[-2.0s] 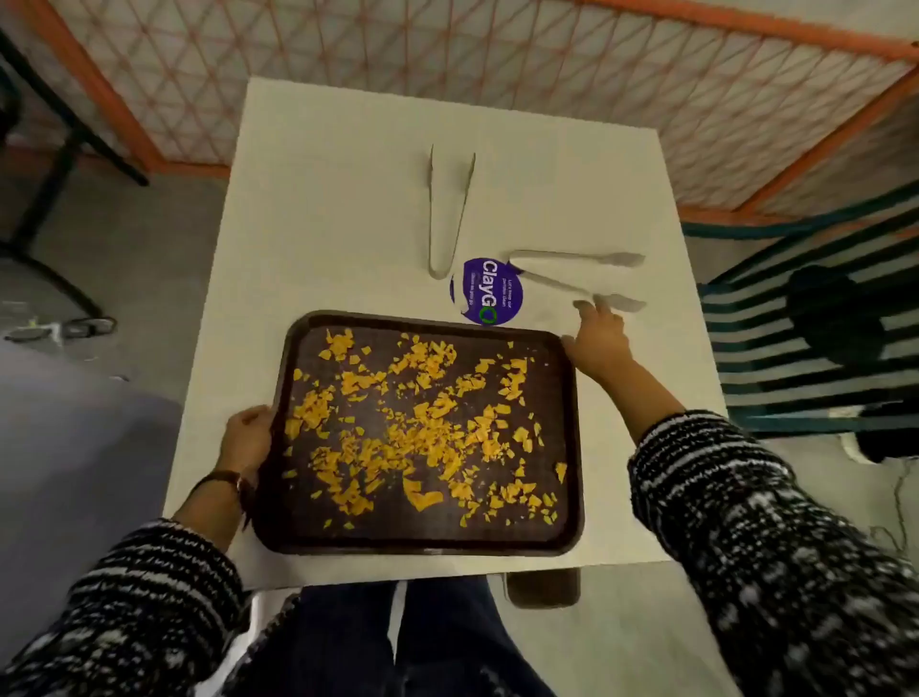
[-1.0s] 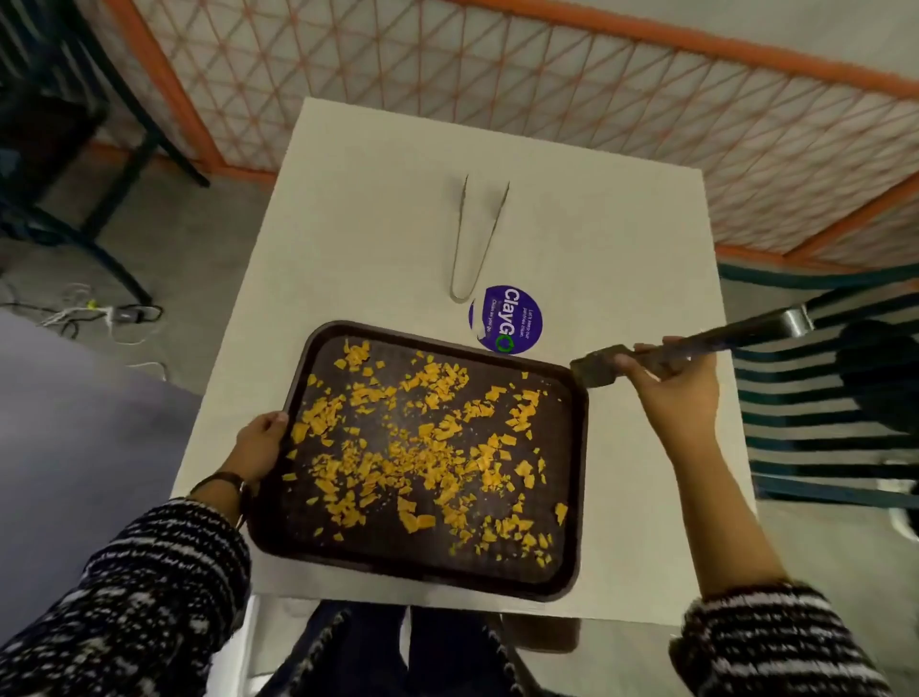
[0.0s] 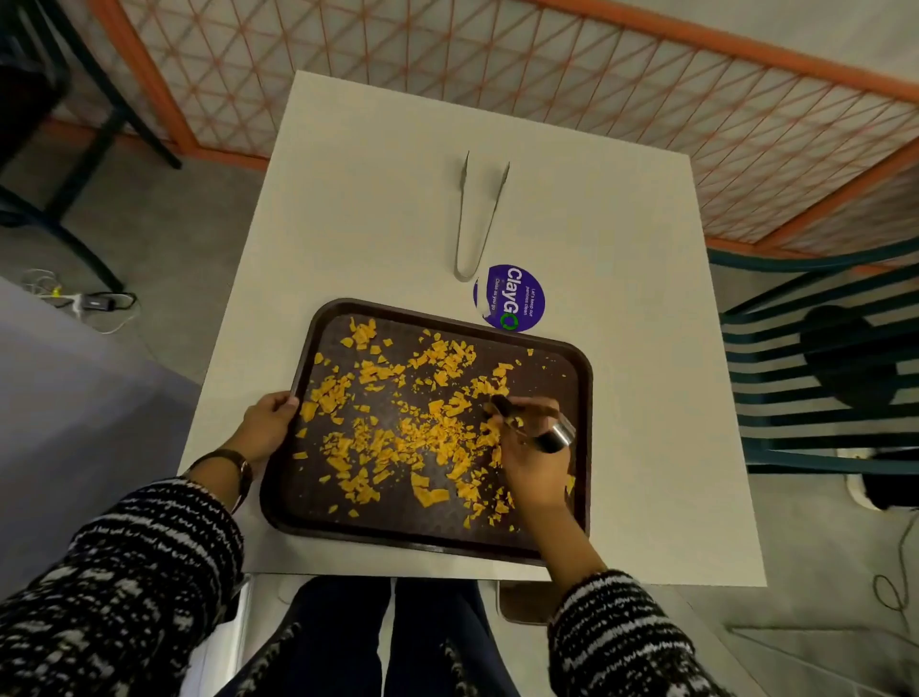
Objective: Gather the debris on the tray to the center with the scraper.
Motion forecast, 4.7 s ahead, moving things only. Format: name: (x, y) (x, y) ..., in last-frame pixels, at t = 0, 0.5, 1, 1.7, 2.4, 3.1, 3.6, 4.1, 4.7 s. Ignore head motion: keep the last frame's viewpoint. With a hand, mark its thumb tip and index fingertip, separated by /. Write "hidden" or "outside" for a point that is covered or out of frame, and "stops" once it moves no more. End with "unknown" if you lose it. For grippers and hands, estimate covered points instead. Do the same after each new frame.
metal tongs: (531, 423) (544, 381) (572, 382) (560, 394) (552, 451) (548, 493) (543, 472) (578, 528) (609, 498)
right hand: (499, 422)/(512, 407) (524, 390)/(532, 355) (544, 380)/(562, 366) (544, 404)/(558, 387) (522, 448)/(544, 433) (510, 480)/(533, 469) (513, 469)/(532, 452) (556, 524)/(577, 517) (568, 527)/(568, 499)

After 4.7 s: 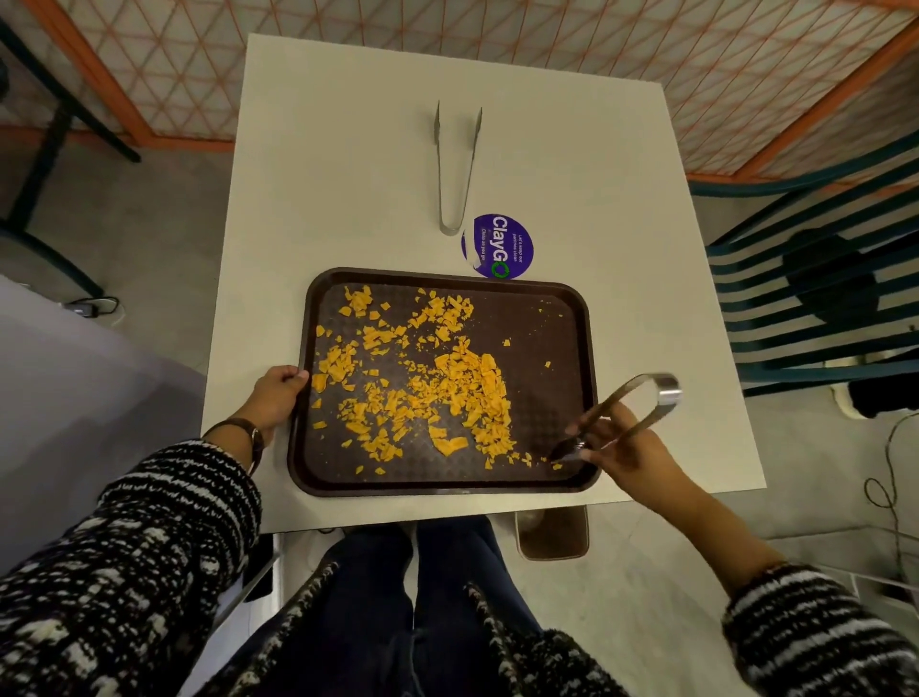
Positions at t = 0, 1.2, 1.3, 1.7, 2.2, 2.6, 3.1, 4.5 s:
metal tongs: (617, 417) (519, 412) (530, 391) (495, 417) (453, 422) (468, 396) (481, 380) (422, 364)
yellow chip crumbs: (428, 381) (420, 377) (418, 377) (416, 376) (413, 378) (401, 375) (395, 374) (421, 367)
right hand: (581, 452)/(578, 425) (502, 450)/(495, 429) (507, 428)/(496, 404) (474, 461)/(465, 438) (426, 466)/(427, 443) (432, 437)/(441, 409) (436, 410)/(452, 387) (374, 392)/(404, 363)

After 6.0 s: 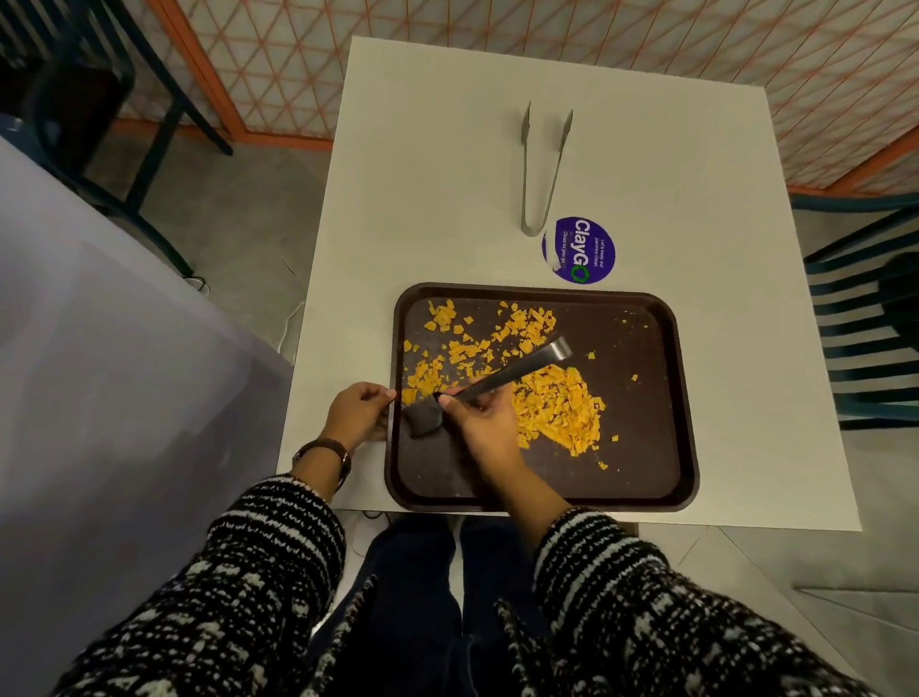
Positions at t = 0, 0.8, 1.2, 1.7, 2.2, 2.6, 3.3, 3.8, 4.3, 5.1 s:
metal tongs: (488, 382) (551, 352) (491, 351) (514, 323) (557, 333) (493, 322) (487, 316) (582, 317) (455, 285) (529, 301)
yellow chip crumbs: (520, 384) (525, 383) (538, 385) (544, 386) (538, 387) (544, 387) (543, 387) (523, 387) (533, 392) (543, 390)
right hand: (441, 403)/(468, 384) (495, 357)/(531, 347) (442, 360)/(479, 346) (460, 328)/(500, 321) (503, 331)/(538, 333) (437, 322)/(474, 322) (433, 320)/(473, 308) (515, 323)/(537, 305) (430, 299)/(431, 290) (491, 311)/(486, 285)

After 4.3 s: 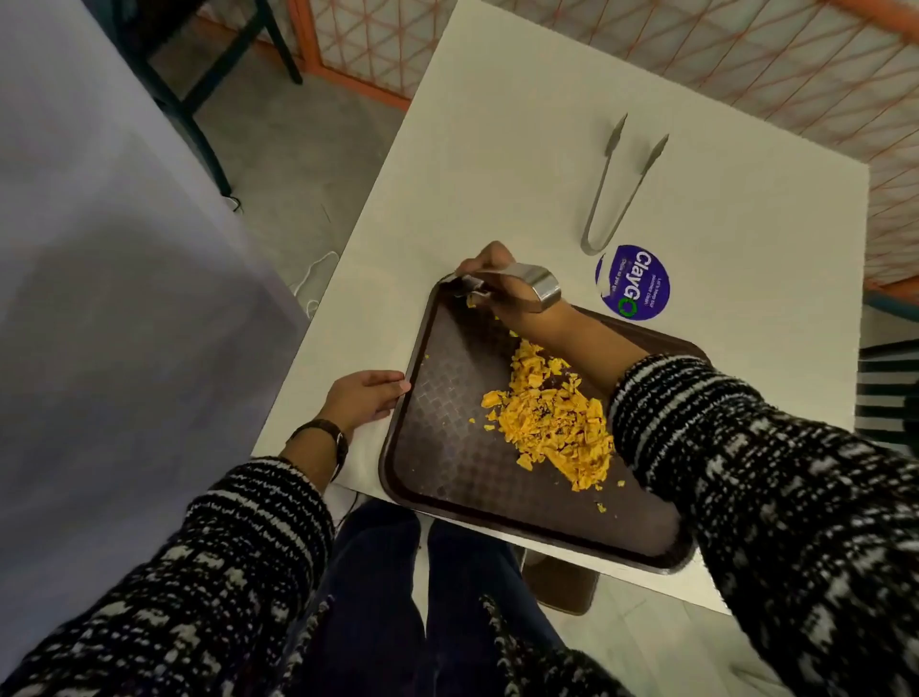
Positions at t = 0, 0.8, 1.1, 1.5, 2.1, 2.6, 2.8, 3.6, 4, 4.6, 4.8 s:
metal tongs: (503, 285) (577, 325) (562, 337) (632, 336) (636, 361) (585, 391) (598, 362) (545, 353) (614, 393) (631, 403) (668, 350)
right hand: (473, 292)/(476, 282) (533, 323)/(540, 296) (536, 330)/(539, 313) (586, 334)/(608, 307) (594, 356)/(608, 338) (556, 384)/(563, 364) (558, 358)/(572, 334) (514, 348)/(524, 329) (569, 385)/(579, 355) (586, 393)/(601, 362) (623, 347)/(645, 327)

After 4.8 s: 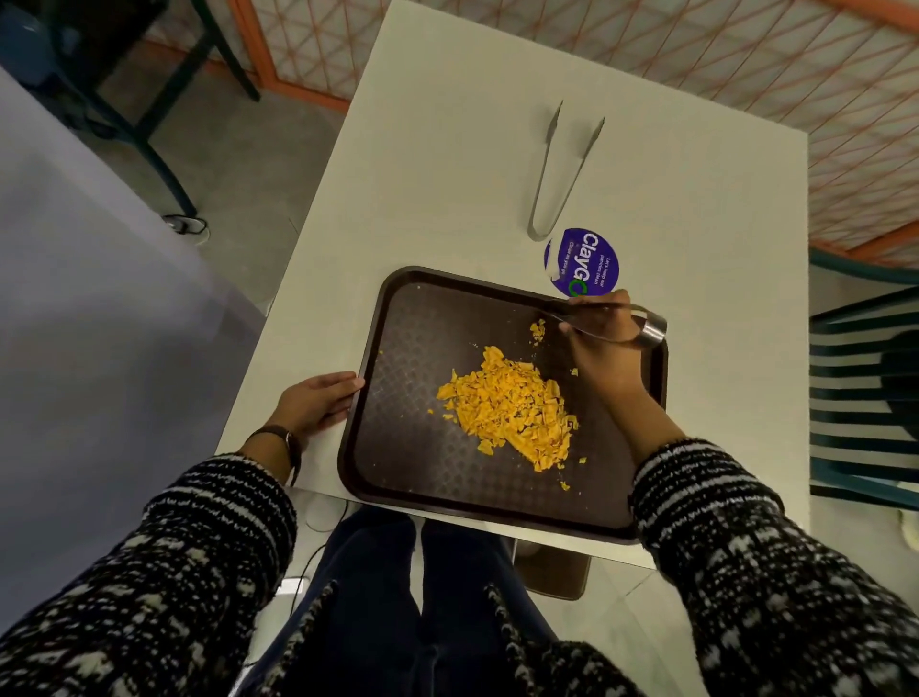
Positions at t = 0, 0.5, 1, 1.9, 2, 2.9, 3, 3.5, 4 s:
metal tongs: (609, 322) (620, 337) (590, 367) (616, 404) (664, 380) (688, 409) (664, 410) (690, 460) (632, 465)
right hand: (566, 323)/(586, 302) (575, 341)/(596, 321) (553, 370)/(566, 346) (583, 396)/(601, 380) (622, 371)/(640, 361) (646, 398)/(656, 396) (626, 400)/(645, 396) (639, 444)/(651, 443) (578, 441)/(592, 440)

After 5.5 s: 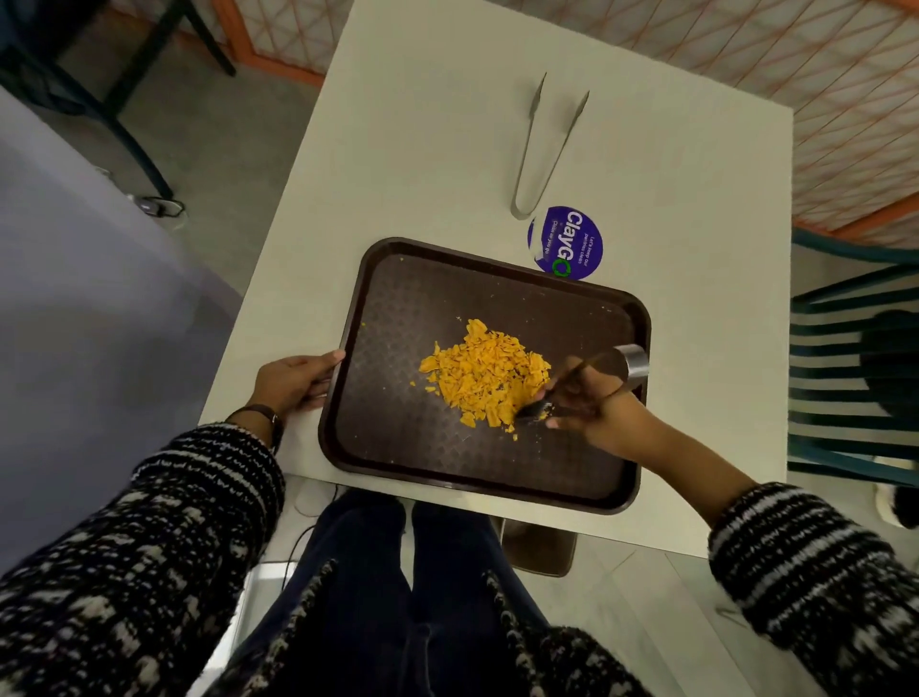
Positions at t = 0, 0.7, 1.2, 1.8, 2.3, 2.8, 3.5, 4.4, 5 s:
metal tongs: (582, 384) (537, 377) (509, 368) (454, 361) (525, 353) (442, 380) (458, 331) (484, 369) (518, 337)
right hand: (538, 433)/(541, 396) (503, 427)/(501, 404) (467, 416)/(479, 387) (408, 395)/(433, 373) (472, 362)/(502, 350) (411, 429)/(417, 398) (409, 373)/(428, 342) (435, 407)/(450, 380) (464, 360)/(484, 342)

